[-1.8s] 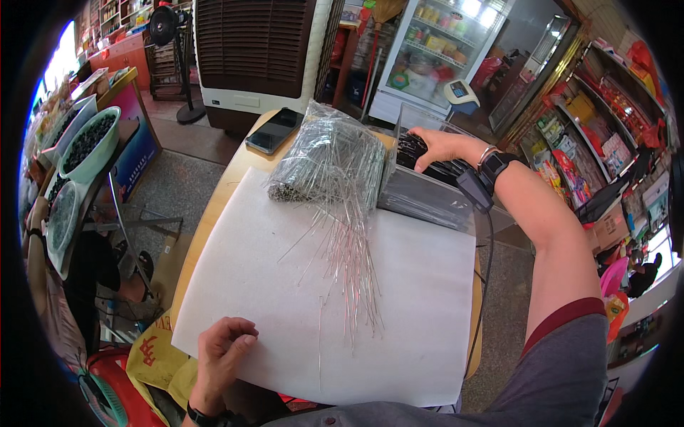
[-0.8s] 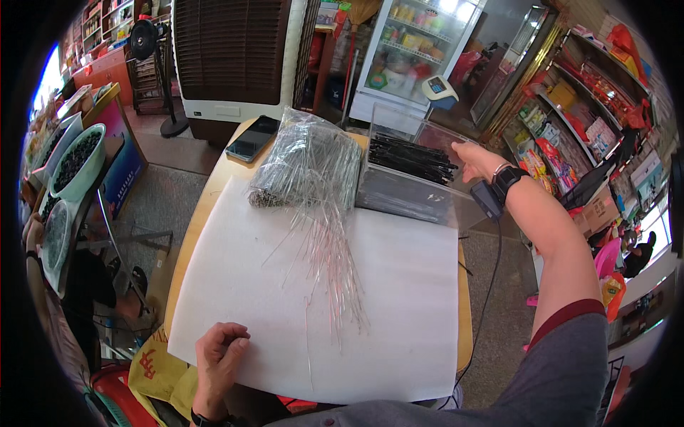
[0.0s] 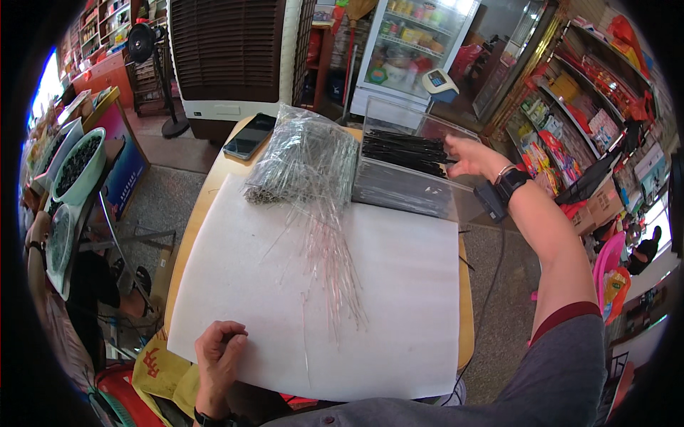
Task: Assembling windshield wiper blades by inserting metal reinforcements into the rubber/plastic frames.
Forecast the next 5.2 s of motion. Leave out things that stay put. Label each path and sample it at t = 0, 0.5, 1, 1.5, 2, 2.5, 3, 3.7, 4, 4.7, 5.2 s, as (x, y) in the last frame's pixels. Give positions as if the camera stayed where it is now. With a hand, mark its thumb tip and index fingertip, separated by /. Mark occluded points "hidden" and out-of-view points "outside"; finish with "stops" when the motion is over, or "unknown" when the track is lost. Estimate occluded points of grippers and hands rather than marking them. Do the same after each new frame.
black wiper frame: hidden (421, 154) (418, 149) (421, 154) (433, 149) (482, 127) hidden hidden hidden hidden hidden
black wiper frame: hidden hidden hidden hidden hidden hidden hidden (417, 155) (428, 138) hidden hidden
right hand: (443, 136)/(440, 151) (453, 151)/(452, 158) (447, 159)/(452, 161) (454, 164)/(453, 160) (479, 153)/(476, 152) (521, 135)/(519, 131) (448, 165)/(446, 158) (454, 156)/(453, 158) (471, 145)/(467, 145) (410, 165)/(407, 144) (435, 133)/(422, 149)

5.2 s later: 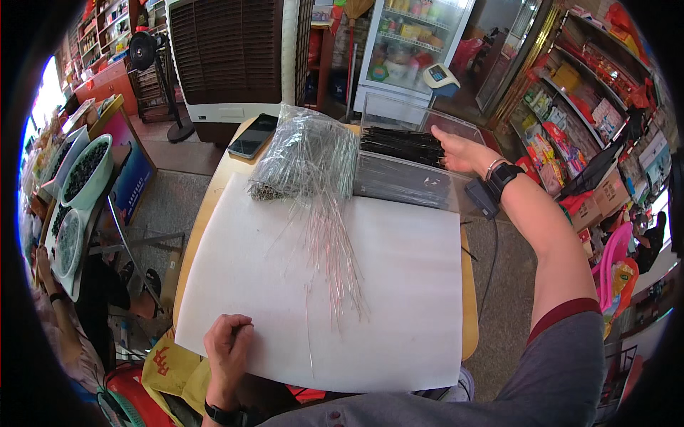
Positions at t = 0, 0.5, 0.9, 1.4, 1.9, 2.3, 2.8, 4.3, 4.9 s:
stack of black wiper frames: (402, 146) (395, 168) (395, 168) (395, 168) (395, 168) (395, 168) (395, 168) (395, 168) hidden
yellow woven sack: (173, 374) (173, 374) (173, 374) (191, 384) (189, 381) (188, 372) (183, 371) (158, 417) (189, 388)
hinged black wiper frame: hidden (188, 346) (188, 346) (188, 346) (188, 346) (200, 325) (189, 326) (186, 281) (220, 286)
left hand: (247, 328)/(246, 324) (248, 324)/(247, 317) (177, 385)/(170, 381) (188, 374)/(193, 371) (200, 384)/(201, 380) (207, 390)/(206, 383) (207, 392)/(208, 384) (193, 322)/(201, 313) (187, 392)/(192, 394)
right hand: (433, 126)/(423, 143) (455, 116)/(450, 121) (336, 291)/(325, 284) outside (204, 375)/(204, 370) (205, 343)/(207, 339) (202, 346)/(202, 343) (238, 423)/(225, 422) (208, 422)/(205, 420)

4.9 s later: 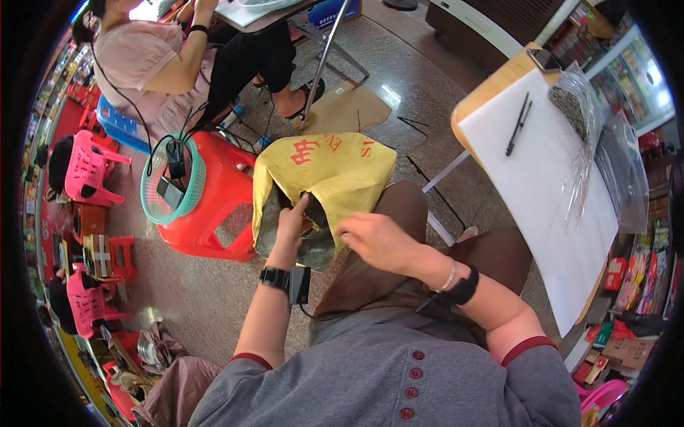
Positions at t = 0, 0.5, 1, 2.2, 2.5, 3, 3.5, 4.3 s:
yellow woven sack: (321, 192) (328, 158) (347, 169) (363, 167) (363, 166) (362, 165) (338, 178) (327, 175)
left hand: (303, 195)/(300, 202) (331, 136)/(335, 136) (348, 164)/(346, 165) (418, 130)/(420, 135) (414, 130)/(417, 135) unknown
right hand: (347, 237)/(343, 232) (362, 185)/(365, 153) (384, 208)/(387, 183) (398, 219)/(396, 208) (397, 222)/(394, 208) (391, 216)/(390, 208) (366, 211)/(372, 193) (370, 201)/(384, 153)

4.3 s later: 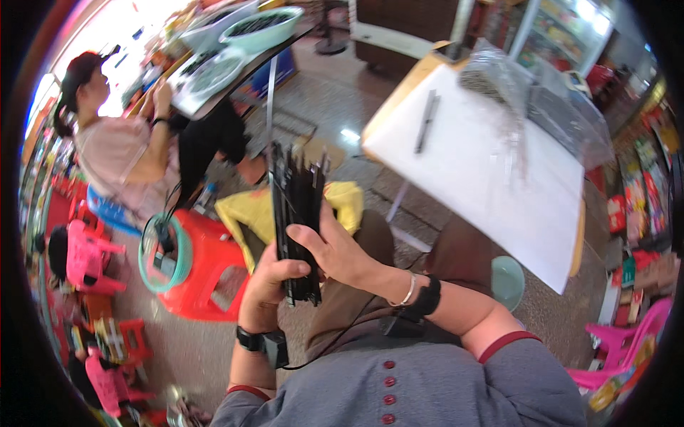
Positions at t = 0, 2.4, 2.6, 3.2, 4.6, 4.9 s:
yellow woven sack: (267, 213) (301, 235) (300, 233) (297, 233) (315, 208) (312, 212)
bundle of black wiper frames: (299, 224) (451, 133) stops
left hand: (307, 264)/(318, 232) (307, 268)/(306, 257) (292, 235)/(291, 230) (322, 204)/(322, 196) unknown
right hand: (299, 224)/(309, 188) (391, 209)/(388, 196) (302, 220)/(290, 201) (345, 171)/(340, 169) (343, 209)/(341, 211) (341, 209)/(338, 212)

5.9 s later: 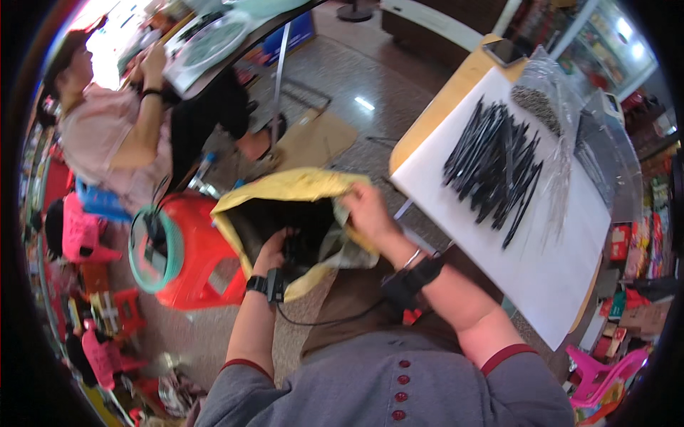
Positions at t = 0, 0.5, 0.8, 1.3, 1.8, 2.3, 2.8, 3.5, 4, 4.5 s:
yellow woven sack: (297, 224) (297, 240) (310, 242) stops
bundle of black wiper frames: (296, 248) (267, 281) (275, 309) (464, 113) (473, 144) (480, 150) (472, 144) (500, 158) stops
hinged black wiper frame: hidden (299, 233) (300, 256) (520, 196) (501, 205) (511, 220) (534, 229) (570, 273) (531, 352) (505, 374)
left hand: (285, 240)/(287, 237) (276, 296)/(280, 286) (284, 345)/(292, 306) (484, 145)/(479, 140) (501, 141)/(480, 130) (503, 162)/(475, 115) (485, 136)/(451, 102) (512, 307)/(508, 298) (512, 334)/(515, 339) (500, 367)/(503, 370)
right hand: (333, 201)/(333, 198) (323, 221)/(321, 204) (325, 251)/(318, 248) (531, 157)/(520, 148) (520, 173)/(518, 161) (529, 183)/(523, 170) (545, 197)/(541, 183) (587, 230)/(583, 214) (558, 325)/(556, 305) (523, 367)/(516, 345)

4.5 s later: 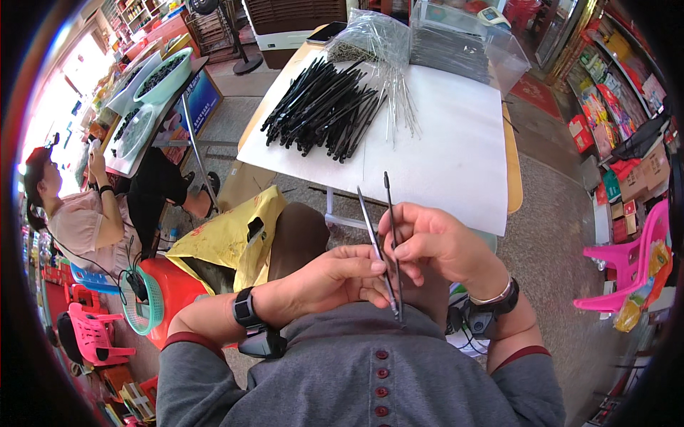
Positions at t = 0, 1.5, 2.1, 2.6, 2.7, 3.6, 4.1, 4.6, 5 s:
hinged black wiper frame: (391, 267) (400, 115) (410, 120) (416, 131) (418, 132) (420, 142) (421, 145) (417, 150) (422, 152)
thin metal wire: hidden (465, 160) (467, 130) (431, 131) (436, 124) (436, 121) (430, 124) (430, 125) (429, 131)
left hand: (378, 259)/(393, 265) (396, 138)/(400, 128) (403, 146)/(409, 130) (406, 150)/(408, 139) (406, 152)/(409, 140) (409, 156)/(410, 143) (409, 158)/(411, 145) (408, 156)/(410, 145) (409, 162)/(414, 150)
right hand: (399, 247)/(381, 229) (469, 159)/(456, 156) (470, 129)/(463, 131) (431, 130)/(427, 128) (429, 134)/(425, 131) (428, 133)/(424, 131) (425, 135)/(420, 135) stops

